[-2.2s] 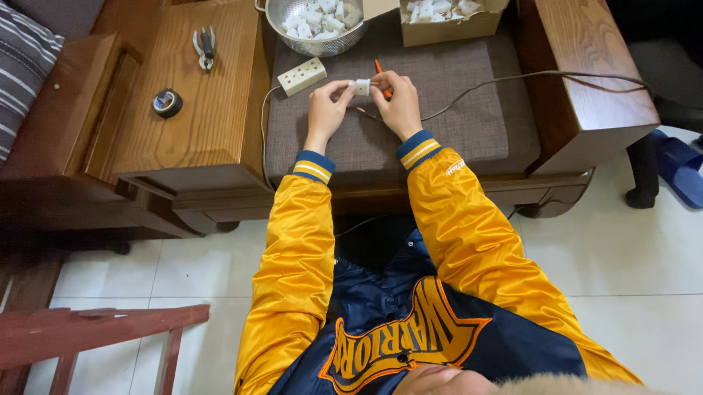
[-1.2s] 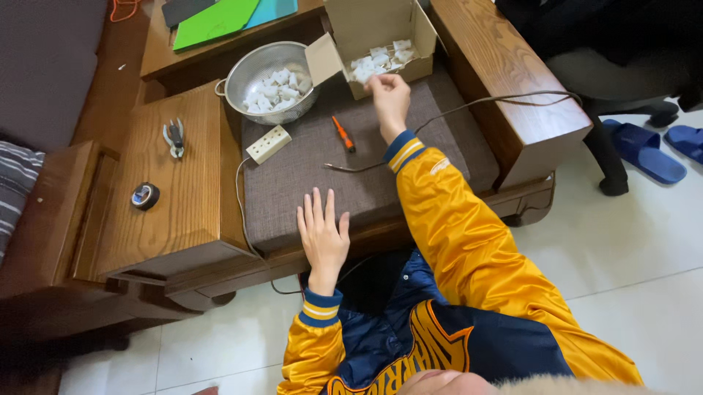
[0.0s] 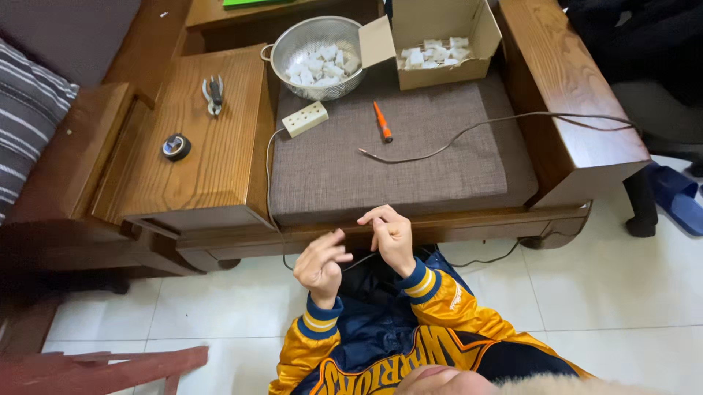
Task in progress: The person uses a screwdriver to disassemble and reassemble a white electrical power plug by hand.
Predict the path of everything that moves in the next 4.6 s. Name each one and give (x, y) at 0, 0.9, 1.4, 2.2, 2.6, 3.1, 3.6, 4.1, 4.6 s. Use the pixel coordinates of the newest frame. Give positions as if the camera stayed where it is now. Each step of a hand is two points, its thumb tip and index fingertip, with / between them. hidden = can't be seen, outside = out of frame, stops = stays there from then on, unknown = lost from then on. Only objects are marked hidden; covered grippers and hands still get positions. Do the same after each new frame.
white plug body: hidden hidden hidden hidden hidden hidden (321, 68) (357, 93) (355, 97)
orange screwdriver: (382, 122) (382, 122) (382, 122) (377, 101) (377, 103) (376, 106) (386, 97) (394, 82) (383, 105)
left hand: (335, 258)/(350, 251) (389, 279)/(392, 258) (378, 196)/(371, 199) (326, 80)/(336, 67) (336, 91)/(334, 61) (341, 85)/(336, 72) (336, 60)/(333, 67) (354, 95)/(352, 82) (353, 100)/(354, 88)
right hand: (374, 217)/(372, 250) (378, 238)/(357, 265) (370, 148)/(375, 161) (382, 110)/(385, 105) (383, 112)/(386, 106) (382, 111)/(384, 107) (391, 97)/(391, 96) (402, 91)/(398, 82) (385, 103)/(387, 105)

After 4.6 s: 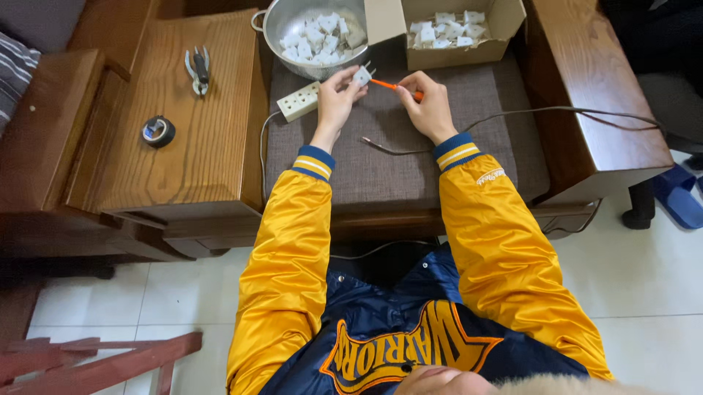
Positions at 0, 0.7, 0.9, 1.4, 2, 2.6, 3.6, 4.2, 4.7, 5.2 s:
white plug body: (361, 77) (364, 84) (363, 83) (365, 86) (365, 88) (363, 87) (364, 101) (377, 97) (380, 100) (384, 101)
orange screwdriver: (394, 88) (391, 93) (391, 93) (389, 94) (392, 97) (392, 95) (414, 84) (391, 101) (389, 107) (388, 86)
left hand: (360, 80)/(360, 66) (365, 89)/(365, 77) (366, 87)/(364, 76) (366, 92)/(366, 81) (367, 93)/(366, 86) (365, 91)/(363, 82) (370, 100)/(367, 100) (381, 105)/(379, 88) (385, 104)/(378, 91) (384, 107)/(381, 96)
right hand: (397, 87)/(400, 89) (395, 91)/(400, 98) (391, 95)/(396, 95) (394, 96)/(399, 98) (397, 99)/(401, 99) (409, 84)/(403, 89) (429, 78)/(426, 80) (399, 96)/(404, 87) (386, 117)/(387, 103) (383, 108)/(382, 88)

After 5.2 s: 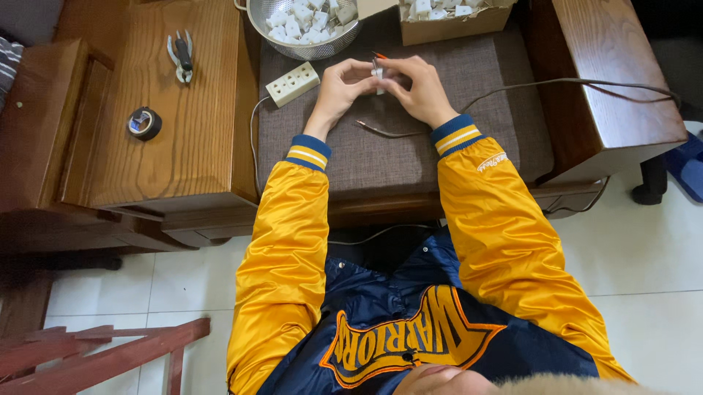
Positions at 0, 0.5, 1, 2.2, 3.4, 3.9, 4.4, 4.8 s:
white plug body: (378, 75) (372, 82) (349, 75) hidden (345, 85) stops
orange screwdriver: (382, 57) (385, 58) (398, 55) (406, 41) (398, 58) (395, 61) (392, 64) (387, 61)
metal plug pin: hidden (382, 76) (382, 76) (359, 54) (357, 58) stops
left hand: (379, 80)/(376, 69) (374, 78)/(379, 70) (341, 68)/(353, 63) (354, 59)/(357, 47) (358, 60)/(357, 47) (358, 61)/(358, 50) (356, 62)/(355, 51) (354, 58)/(352, 47)
right hand: (377, 82)/(376, 60) (392, 80)/(387, 61) (408, 65)/(405, 52) (417, 46)/(409, 38) (408, 46)/(410, 58) (408, 50)/(411, 62) (404, 55)/(403, 53) (404, 50)/(401, 43)

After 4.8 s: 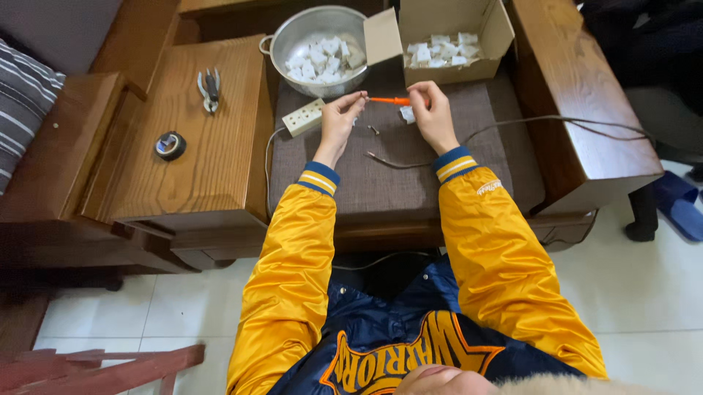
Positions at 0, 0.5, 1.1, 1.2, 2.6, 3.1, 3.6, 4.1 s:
orange screwdriver: (395, 101) (401, 98) (402, 96) (402, 96) (414, 87) (418, 96) (404, 92) (423, 103)
metal plug pin: (365, 98) (367, 95) (369, 94) (370, 94) (360, 89) (358, 91) (371, 102) (385, 112)
left hand: (366, 97)/(364, 88) (368, 95)/(366, 85) (371, 95)/(367, 83) (371, 96)/(368, 84) (364, 93)/(361, 78) (356, 90)/(359, 80) (377, 105)/(377, 91) (386, 116)/(387, 102)
right hand: (411, 92)/(408, 86) (410, 90)/(410, 84) (415, 88)/(415, 82) (418, 86)/(413, 87) (430, 81)/(426, 81) (428, 101)/(430, 93) (395, 107)/(396, 106) (388, 115)/(393, 115)

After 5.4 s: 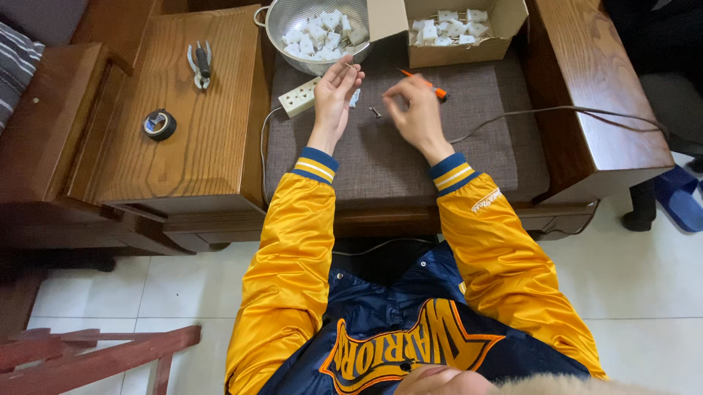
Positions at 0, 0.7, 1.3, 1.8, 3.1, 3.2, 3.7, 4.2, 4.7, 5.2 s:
orange screwdriver: (427, 87) (427, 87) (427, 87) (427, 87) (427, 87) (427, 87) (415, 77) (421, 57) (406, 77) (402, 82)
metal plug pin: (350, 66) (347, 64) (367, 78) (367, 76) (367, 78) (367, 77) (358, 74) (356, 74) (359, 75) (362, 78)
brown electrical cable: (497, 117) (484, 119) (483, 115) (482, 113) (483, 111) (482, 112) (487, 99) stops
left hand: (355, 70)/(352, 55) (348, 67)/(343, 53) (367, 76)/(367, 62) (370, 79)/(372, 65) (372, 81)/(375, 77) (371, 81)/(373, 76) (364, 78)/(367, 75) (362, 78)/(364, 74) (365, 79)/(368, 76) (366, 80)/(369, 78)
right hand: (386, 97)/(386, 98) (368, 85)/(369, 89) (375, 86)/(375, 92) (375, 86)/(376, 92) (374, 84)/(385, 86) (373, 86)/(384, 85) (415, 73)/(431, 65) (429, 66)/(432, 62) (411, 69)/(410, 78) (409, 74)/(409, 83)

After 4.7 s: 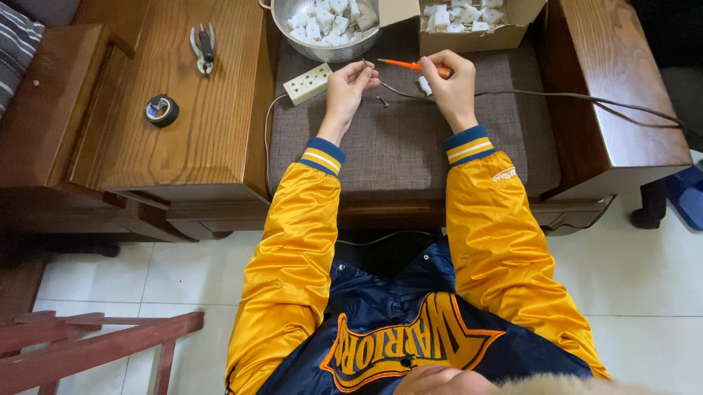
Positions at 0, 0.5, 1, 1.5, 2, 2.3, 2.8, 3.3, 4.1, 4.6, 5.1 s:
right hand: (421, 58)/(419, 67) (418, 63)/(418, 73) (416, 69)/(416, 76) (424, 58)/(430, 54) (434, 49)/(431, 51) (429, 53)/(428, 54) (425, 58)/(421, 55) (427, 54)/(422, 56) (424, 55)/(427, 62) (424, 59)/(431, 53) (419, 58)/(428, 69)

